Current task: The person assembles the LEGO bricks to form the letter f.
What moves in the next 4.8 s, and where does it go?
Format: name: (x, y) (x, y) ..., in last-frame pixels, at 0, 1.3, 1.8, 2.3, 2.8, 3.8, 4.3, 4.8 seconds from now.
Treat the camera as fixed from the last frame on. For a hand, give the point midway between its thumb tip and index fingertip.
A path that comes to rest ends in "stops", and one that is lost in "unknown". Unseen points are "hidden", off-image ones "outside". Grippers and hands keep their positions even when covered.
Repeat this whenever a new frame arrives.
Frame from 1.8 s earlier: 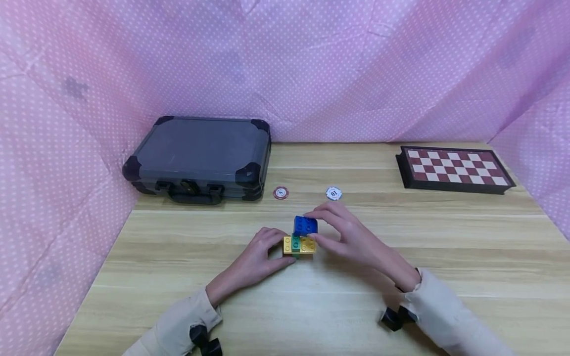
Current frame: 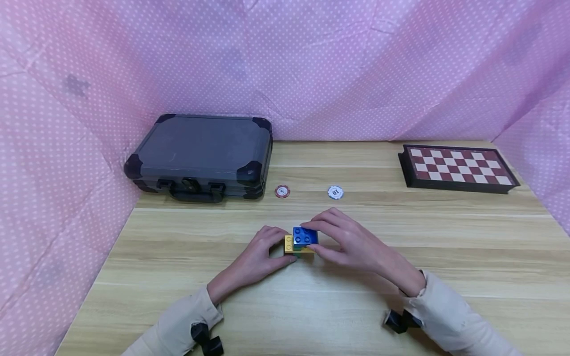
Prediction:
right hand: (303, 239) (302, 241) (303, 243) (303, 243) (302, 241) (312, 246) stops

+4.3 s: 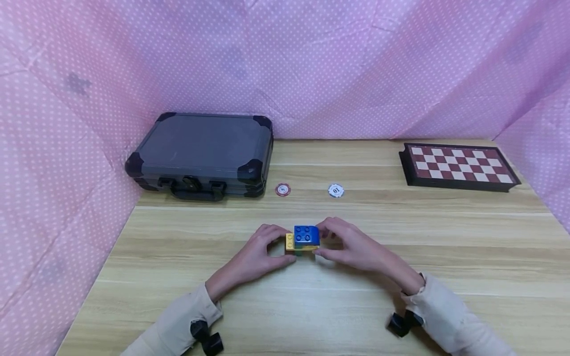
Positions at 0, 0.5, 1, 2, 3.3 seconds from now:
blue curved LEGO brick: (306, 235) (306, 235) (307, 224) (308, 210) (308, 211)
yellow and green LEGO assembly: (298, 248) (298, 248) (300, 240) (301, 227) (301, 226)
left hand: (293, 250) (287, 245) (288, 237) (290, 224) (291, 224)
right hand: (312, 245) (312, 245) (313, 240) (311, 228) (312, 227)

